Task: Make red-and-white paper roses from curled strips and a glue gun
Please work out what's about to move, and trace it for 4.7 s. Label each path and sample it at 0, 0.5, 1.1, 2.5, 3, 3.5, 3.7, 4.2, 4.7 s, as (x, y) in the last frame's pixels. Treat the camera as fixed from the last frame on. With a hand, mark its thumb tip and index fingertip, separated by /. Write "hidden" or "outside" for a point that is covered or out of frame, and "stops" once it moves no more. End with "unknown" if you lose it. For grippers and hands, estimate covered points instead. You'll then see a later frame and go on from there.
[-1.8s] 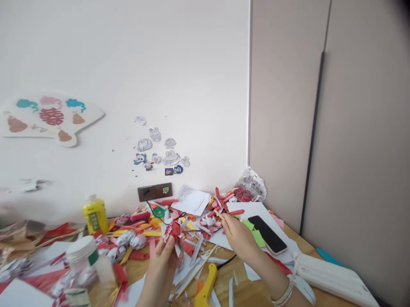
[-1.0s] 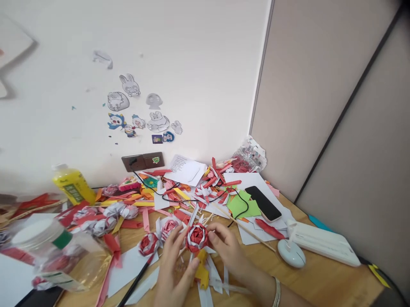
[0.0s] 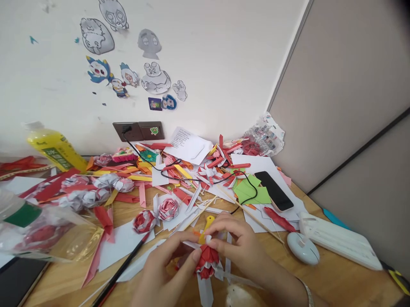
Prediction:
red-and-white paper rose: (206, 260) (202, 261) (198, 267) (205, 273) (203, 270) (204, 268) (202, 261) (194, 251) (193, 246)
left hand: (200, 249)/(204, 245) (195, 244)/(199, 236) (200, 256)/(201, 264) (200, 261)/(207, 259) (200, 283)/(211, 236) (201, 284)/(214, 251) (202, 276)/(209, 243) (196, 254)/(202, 233) (200, 258)/(196, 228)
right hand: (205, 241)/(202, 241) (213, 239)/(212, 243) (204, 253)/(202, 257) (208, 251)/(210, 258) (208, 247)/(201, 248) (212, 247)/(205, 248) (209, 242)/(203, 247) (215, 248)/(195, 240) (204, 253)/(193, 231)

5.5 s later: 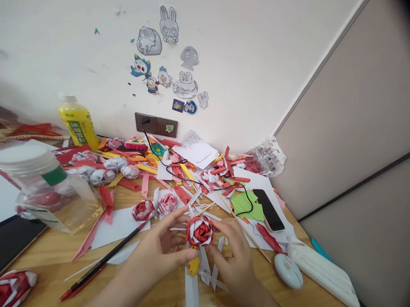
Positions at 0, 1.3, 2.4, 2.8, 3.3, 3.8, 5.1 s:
red-and-white paper rose: (200, 231) (207, 277) (197, 282) (199, 257) (190, 258) (192, 263) (186, 250)
left hand: (195, 248)/(190, 209) (197, 306)/(205, 247) (190, 261)/(187, 274) (191, 289)/(200, 228) (188, 262)/(201, 230) (180, 263)/(198, 242) (192, 258)/(190, 240)
right hand: (209, 240)/(207, 224) (209, 251)/(214, 244) (196, 263)/(199, 269) (201, 237)/(207, 237) (198, 239)/(201, 232) (198, 243)/(196, 249) (203, 261)/(196, 235)

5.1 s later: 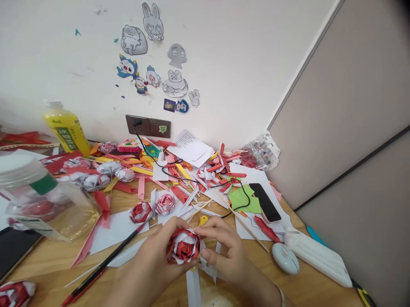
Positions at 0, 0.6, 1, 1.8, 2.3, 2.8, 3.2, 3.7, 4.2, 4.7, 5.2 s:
red-and-white paper rose: (184, 247) (188, 250) (188, 251) (174, 223) (166, 213) (167, 214) (174, 222) (177, 226) (176, 225) stops
yellow hot glue gun: (202, 226) (202, 226) (202, 226) (190, 246) (191, 248) (222, 230) (217, 230) (219, 227) stops
left hand: (191, 255)/(189, 238) (197, 257)/(199, 243) (196, 257)/(200, 243) (180, 229)/(176, 207) (170, 223)/(162, 200) (171, 222)/(165, 197) (174, 230)/(175, 203) (171, 232)/(179, 206) (171, 231)/(179, 206) (170, 232)/(179, 207) (171, 230)/(176, 205)
right hand: (201, 255)/(192, 232) (203, 253)/(200, 239) (200, 253)/(201, 243) (203, 244)/(188, 238) (203, 240)/(193, 233) (213, 233)/(212, 221) (213, 237)/(206, 229) (211, 233)/(213, 235) (212, 231)/(220, 239) (211, 231)/(222, 240) (212, 232)/(225, 241)

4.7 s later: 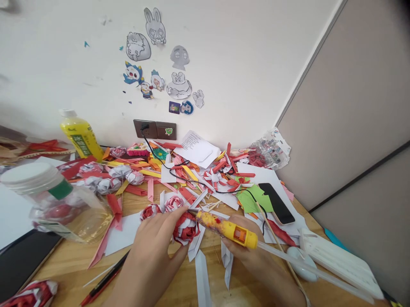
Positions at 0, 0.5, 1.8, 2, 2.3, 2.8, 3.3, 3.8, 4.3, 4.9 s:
red-and-white paper rose: (185, 228) (183, 226) (200, 243) (202, 237) (202, 237) (210, 250) (208, 246) (207, 253) (202, 245) (203, 245)
yellow hot glue gun: (229, 229) (230, 231) (216, 219) stops
left hand: (179, 234)/(187, 210) (181, 233)/(184, 207) (194, 254)/(191, 226) (198, 249)/(197, 227) (201, 249)/(199, 230) (207, 258)/(211, 235) (206, 259)/(211, 227) (211, 262)/(212, 221) (207, 256)/(208, 214) (207, 254)/(208, 215)
right hand: (221, 234)/(233, 243) (222, 235)/(236, 244) (218, 235)/(209, 218) (221, 240)/(211, 222) (222, 241)/(210, 219) (226, 242)/(220, 237) (221, 237)/(218, 237) (219, 246)/(213, 242) (227, 254)/(218, 220) (221, 254)/(214, 220)

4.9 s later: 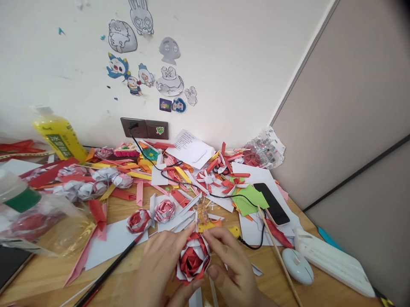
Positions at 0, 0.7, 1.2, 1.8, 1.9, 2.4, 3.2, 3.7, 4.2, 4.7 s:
red-and-white paper rose: (193, 258) (198, 243) (194, 242) (203, 261) (204, 259) (197, 268) (194, 293) (199, 292) (195, 285) (193, 254)
left hand: (197, 268)/(199, 223) (192, 260)/(194, 226) (189, 256)/(187, 229) (188, 270)/(207, 238) (187, 269)/(201, 228) (194, 252)/(202, 235) (193, 267)/(188, 274) (187, 268)/(189, 274) (183, 261)/(187, 275) (191, 271)/(197, 230)
right hand: (213, 268)/(206, 230) (215, 234)/(205, 223) (210, 244)/(203, 231) (207, 239)/(196, 236) (208, 237)/(198, 230) (200, 249)/(196, 236) (191, 270)/(200, 263) (194, 266)/(199, 264) (199, 262)/(194, 262) (204, 238)/(203, 232)

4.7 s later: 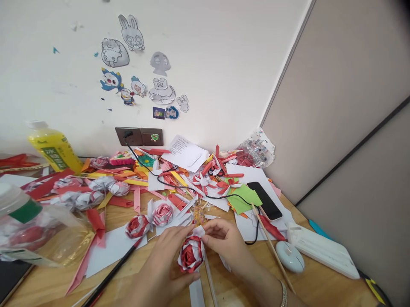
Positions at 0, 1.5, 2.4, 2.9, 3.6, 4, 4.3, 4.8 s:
red-and-white paper rose: (191, 253) (184, 252) (182, 251) (181, 244) (192, 250) (183, 263) (185, 269) (186, 273)
left hand: (190, 270)/(194, 230) (176, 256)/(185, 234) (177, 253)/(183, 233) (182, 250)/(182, 225) (184, 259)/(195, 232) (181, 240)/(184, 235) (188, 250)/(193, 252) (188, 251)/(186, 260)
right hand: (200, 237)/(200, 231) (201, 261)/(200, 220) (202, 262)/(202, 216) (198, 262)/(195, 219) (205, 239)/(194, 232) (190, 267)/(187, 243) (190, 256)/(189, 251) (188, 261)/(192, 256)

